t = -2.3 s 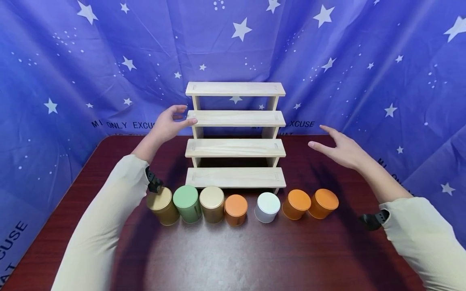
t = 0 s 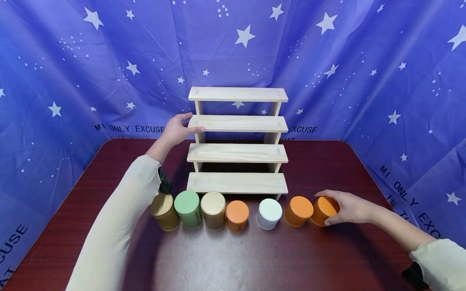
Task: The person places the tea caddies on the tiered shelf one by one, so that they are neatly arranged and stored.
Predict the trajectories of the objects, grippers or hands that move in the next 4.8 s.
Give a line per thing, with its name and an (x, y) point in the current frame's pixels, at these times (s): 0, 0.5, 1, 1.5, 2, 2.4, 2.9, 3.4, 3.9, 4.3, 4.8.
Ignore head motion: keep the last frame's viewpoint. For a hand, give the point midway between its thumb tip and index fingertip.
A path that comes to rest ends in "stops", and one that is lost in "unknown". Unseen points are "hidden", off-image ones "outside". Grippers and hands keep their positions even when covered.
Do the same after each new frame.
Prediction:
orange tea caddy: (325, 210) (325, 211) (327, 200) (329, 187) (323, 181) (318, 169) (306, 156) (295, 149) (285, 138) (272, 132) (262, 128)
right hand: (323, 212) (324, 210) (331, 197) (331, 184) (327, 176) (321, 163) (309, 148) (298, 142) (287, 131) (274, 124) (263, 120)

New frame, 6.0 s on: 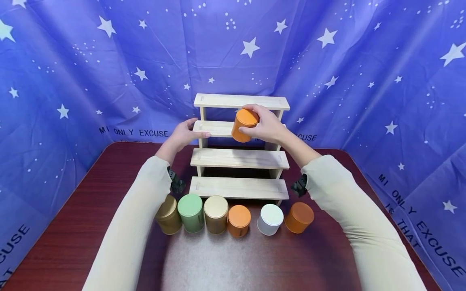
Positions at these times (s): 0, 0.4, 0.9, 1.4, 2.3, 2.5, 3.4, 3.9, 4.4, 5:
orange tea caddy: (245, 125) (240, 123) (234, 121) (229, 119) (224, 120) stops
right hand: (244, 118) (240, 115) (234, 113) (228, 111) (223, 112) (222, 111) (223, 110) (226, 109) (232, 112) (241, 121)

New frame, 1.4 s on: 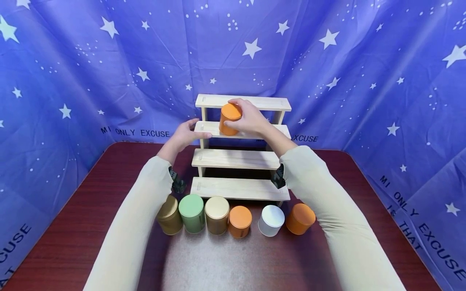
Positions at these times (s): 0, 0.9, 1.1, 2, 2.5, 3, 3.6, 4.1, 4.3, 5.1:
right hand: (230, 112) (225, 112) (223, 111) (225, 111) (228, 109) (234, 112) (243, 122) (255, 131) (260, 135) (277, 165)

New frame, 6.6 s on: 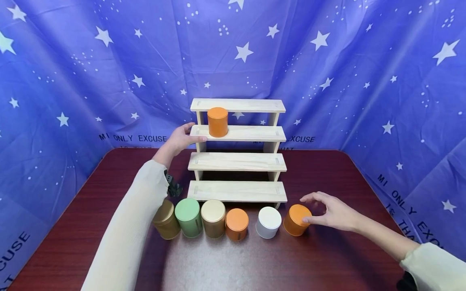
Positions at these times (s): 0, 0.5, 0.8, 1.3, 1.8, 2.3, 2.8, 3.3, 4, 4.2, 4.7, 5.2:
orange tea caddy: (297, 220) (297, 220) (297, 220) (297, 220) (298, 219) (298, 220) (299, 217) (299, 212) (302, 204) (302, 201) (303, 192) (301, 184)
right hand: (306, 213) (308, 218) (307, 220) (303, 221) (302, 221) (302, 221) (302, 218) (303, 212) (306, 204) (307, 201) (307, 193) (305, 183)

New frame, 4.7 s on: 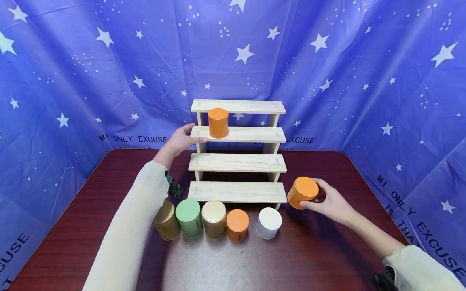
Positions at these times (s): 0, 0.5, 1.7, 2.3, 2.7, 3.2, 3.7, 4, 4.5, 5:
orange tea caddy: (303, 193) (301, 185) (294, 168) (288, 160) (282, 155) (276, 147) (269, 139) (265, 134) (258, 126) (254, 123)
right hand: (307, 193) (305, 184) (297, 167) (291, 158) (286, 154) (280, 145) (273, 137) (268, 132) (261, 125) (256, 121)

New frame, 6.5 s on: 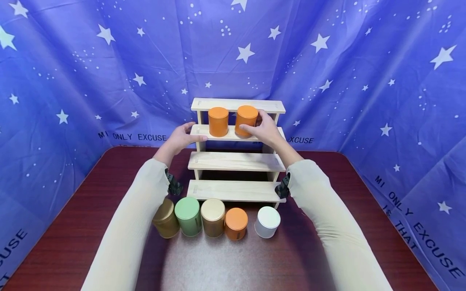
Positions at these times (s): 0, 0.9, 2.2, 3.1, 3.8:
right hand: (249, 118) (247, 120) (246, 120) (260, 123) (267, 139)

